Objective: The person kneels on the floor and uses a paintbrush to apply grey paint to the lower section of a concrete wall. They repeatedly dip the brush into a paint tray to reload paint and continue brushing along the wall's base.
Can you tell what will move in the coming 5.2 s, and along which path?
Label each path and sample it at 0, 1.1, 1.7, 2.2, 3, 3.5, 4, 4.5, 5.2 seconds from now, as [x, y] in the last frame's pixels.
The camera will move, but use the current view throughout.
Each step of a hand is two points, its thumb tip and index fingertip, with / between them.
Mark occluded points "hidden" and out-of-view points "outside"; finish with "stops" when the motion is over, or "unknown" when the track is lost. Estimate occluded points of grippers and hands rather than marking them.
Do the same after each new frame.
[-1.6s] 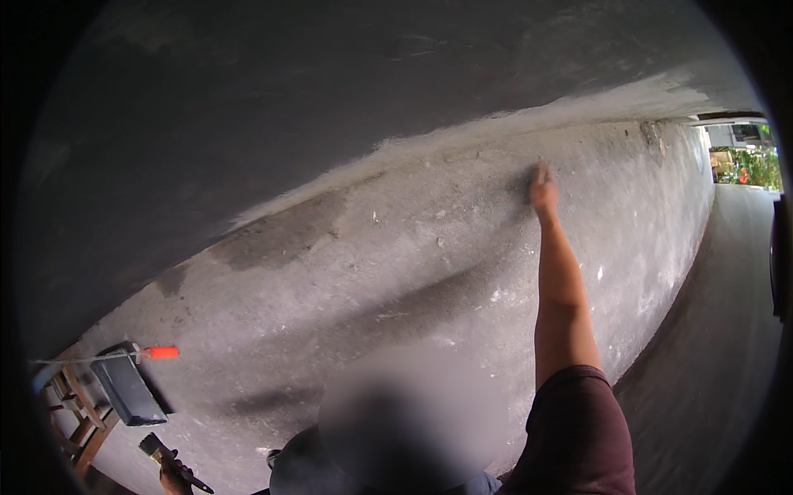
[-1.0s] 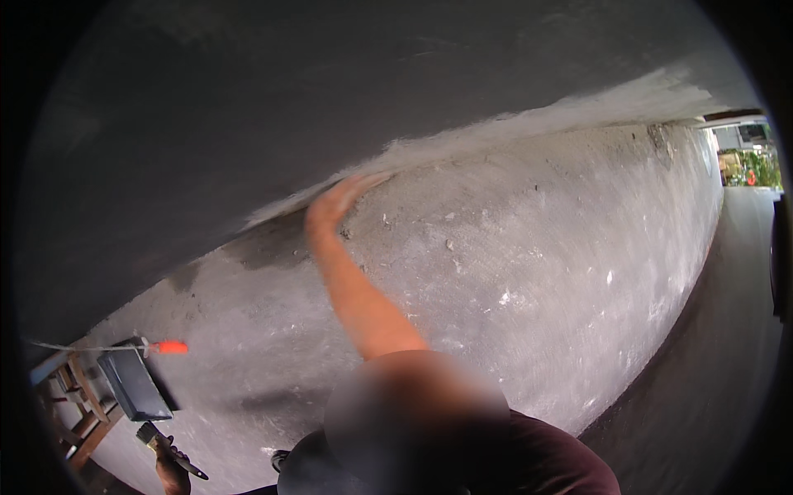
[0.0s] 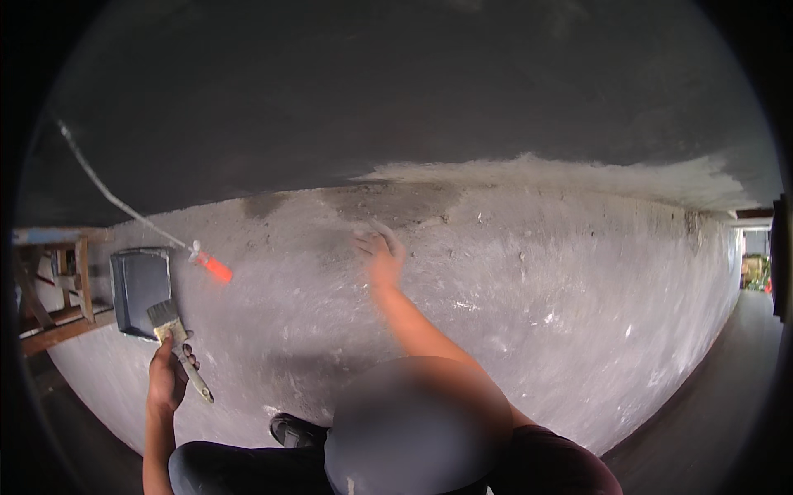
paintbrush with pale handle: [177, 344] [264, 310] [256, 281] [284, 289] [315, 284] [348, 316] [480, 332] [442, 302] [442, 287]
grey paint tray: [143, 292] [143, 292] [147, 294] [146, 297] [224, 363] [293, 359] [391, 328] [401, 320] [401, 320]
left hand: [168, 332]/[184, 335] [236, 309]/[279, 314] [177, 333]/[182, 331] [179, 331]/[178, 330] [265, 430]/[256, 432] [278, 429]/[266, 424] [315, 364]/[318, 354] [310, 372]/[315, 359] [312, 320]/[310, 290]
right hand: [373, 230]/[370, 219] [277, 323]/[265, 300] [258, 294]/[256, 274] [283, 302]/[284, 281] [316, 296]/[305, 272] [351, 331]/[334, 308] [469, 344]/[466, 320] [441, 315]/[441, 295] [444, 294]/[449, 282]

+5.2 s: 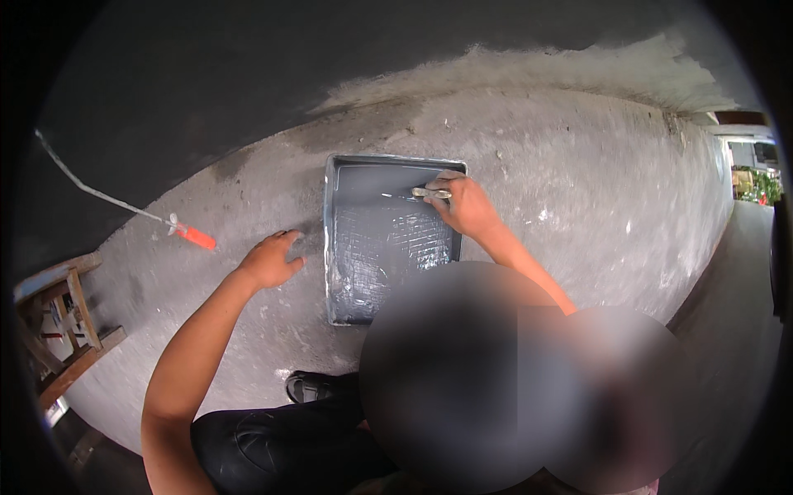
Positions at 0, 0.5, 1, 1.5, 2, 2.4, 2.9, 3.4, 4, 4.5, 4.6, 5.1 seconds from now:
paintbrush with pale handle: [425, 193] [432, 197] [458, 186] [393, 203] [373, 203] [408, 191] [416, 212] [398, 286] [415, 227] [527, 174] [551, 168] [553, 121]
grey paint tray: [392, 238] [392, 238] [392, 239] [382, 242] [375, 245] [374, 244] [374, 244] [373, 242] [366, 244] [284, 256] [289, 257] [278, 250]
left hand: [302, 260]/[295, 232] [287, 256]/[282, 249] [329, 245]/[321, 238] [319, 253]/[313, 249] [313, 259]/[307, 254] [311, 259]/[308, 255] [311, 258]/[307, 256] [308, 258]/[304, 252] [297, 256]/[294, 240] [238, 303]/[234, 278] [238, 304]/[225, 285] [429, 235]/[414, 172]
right hand: [429, 199]/[431, 188] [433, 204]/[431, 193] [451, 185]/[451, 193] [394, 210]/[390, 196] [379, 209]/[377, 198] [401, 199]/[403, 201] [411, 216]/[416, 223] [412, 295]/[391, 280] [406, 235]/[415, 244] [537, 176]/[523, 167] [562, 170]/[549, 163] [558, 116]/[558, 117]

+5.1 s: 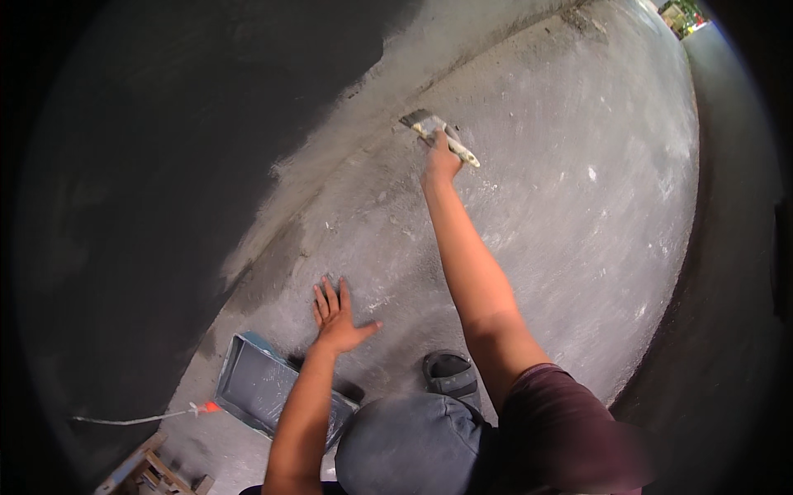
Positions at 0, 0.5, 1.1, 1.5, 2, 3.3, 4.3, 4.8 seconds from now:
paintbrush with pale handle: [439, 135] [401, 147] [427, 126] [429, 133] [424, 133] [369, 168] [361, 180] [343, 191]
right hand: [438, 128]/[444, 124] [400, 141]/[412, 134] [422, 122]/[435, 116] [423, 126]/[435, 121] [422, 125]/[433, 118] [360, 162]/[371, 154] [349, 174]/[357, 167] [333, 184]/[343, 178]

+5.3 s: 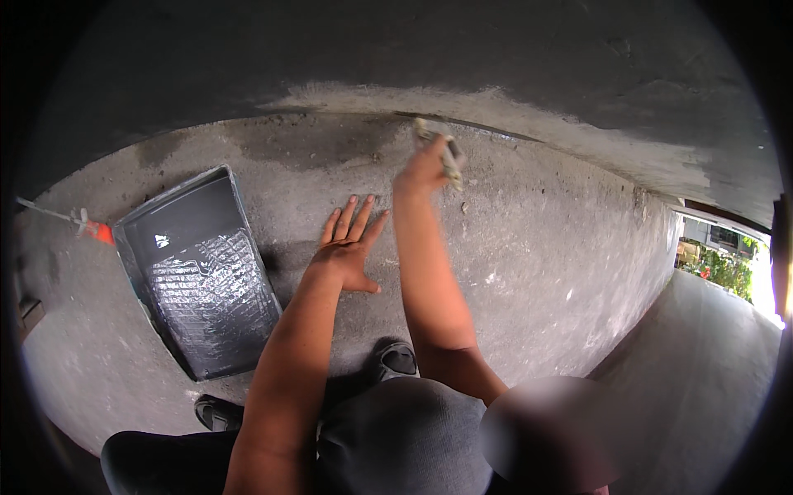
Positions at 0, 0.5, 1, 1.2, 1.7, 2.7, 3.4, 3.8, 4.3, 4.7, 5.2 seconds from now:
paintbrush with pale handle: [437, 148] [428, 149] [335, 146] [329, 134] [434, 157] [398, 143] [321, 168] [472, 214] [334, 168] [329, 160] [298, 139]
left hand: [375, 293]/[378, 217] [378, 292]/[380, 217] [377, 245]/[387, 202] [386, 268]/[387, 212] [379, 291]/[380, 216] [382, 285]/[380, 218] [343, 195]/[356, 182] [342, 275]/[354, 217] [241, 372]/[248, 328] [168, 401]/[152, 365] [147, 397]/[136, 379]
right hand: [442, 128]/[447, 137] [432, 134]/[438, 143] [328, 132]/[334, 130] [322, 120]/[328, 119] [442, 138]/[445, 143] [404, 124]/[412, 132] [324, 159]/[345, 144] [479, 211]/[483, 195] [354, 167]/[322, 138] [355, 153]/[332, 129] [307, 142]/[276, 123]

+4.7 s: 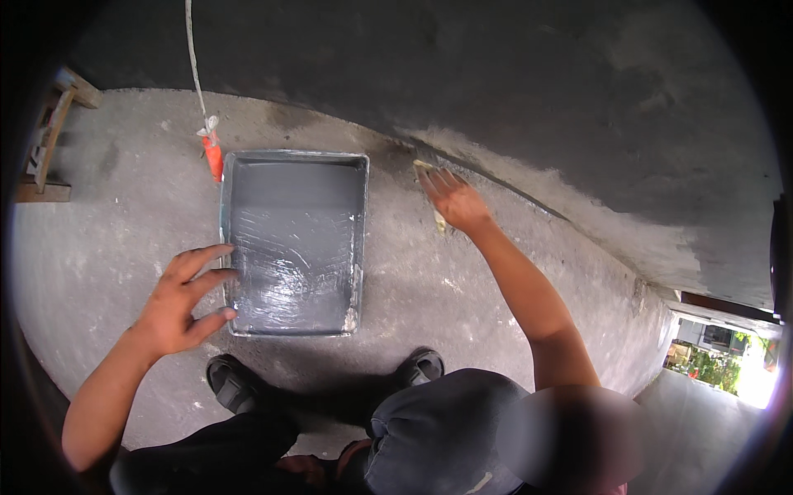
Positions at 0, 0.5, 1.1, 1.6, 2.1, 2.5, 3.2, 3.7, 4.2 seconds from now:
paintbrush with pale handle: [430, 189] [422, 163] [413, 166] [402, 154] [397, 154] [403, 153] [446, 169] [464, 160] [435, 178]
left hand: [230, 322]/[234, 279] [182, 317]/[178, 295] [170, 310]/[167, 296] [172, 316]/[173, 308] [189, 325]/[191, 317] [202, 333]/[203, 326] [206, 334]/[208, 328] [198, 335]/[202, 333] [185, 326]/[189, 323]
right hand: [451, 192]/[441, 167] [427, 168]/[412, 144] [421, 167]/[408, 136] [411, 156]/[394, 125] [405, 157]/[390, 126] [414, 159]/[395, 128] [449, 173]/[438, 140] [468, 171]/[454, 141] [443, 185]/[430, 158]

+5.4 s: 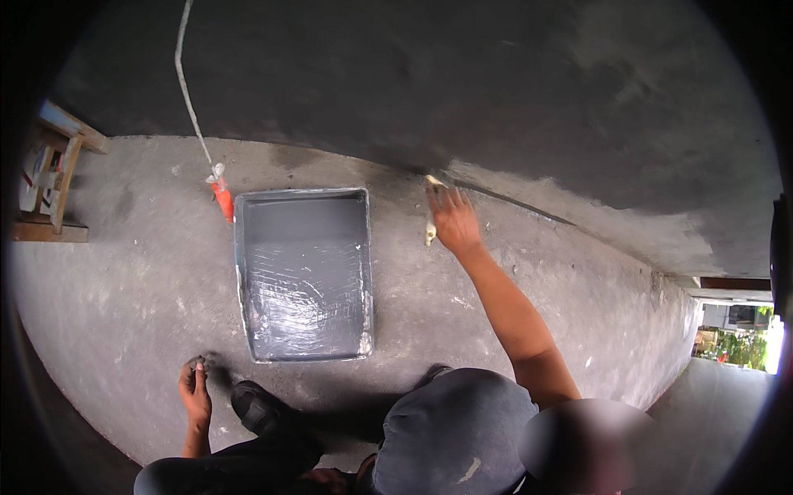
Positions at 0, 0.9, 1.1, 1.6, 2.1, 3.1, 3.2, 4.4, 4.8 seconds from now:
paintbrush with pale handle: [432, 202] [435, 197] [458, 197] [458, 196] [470, 195] [467, 205] [467, 196] [458, 204] [468, 207]
right hand: [439, 208]/[428, 180] [442, 206]/[426, 180] [472, 202]/[455, 173] [463, 203]/[451, 178] [476, 206]/[464, 179] [474, 212]/[466, 182] [473, 209]/[460, 181] [462, 211]/[453, 187] [473, 213]/[462, 187]

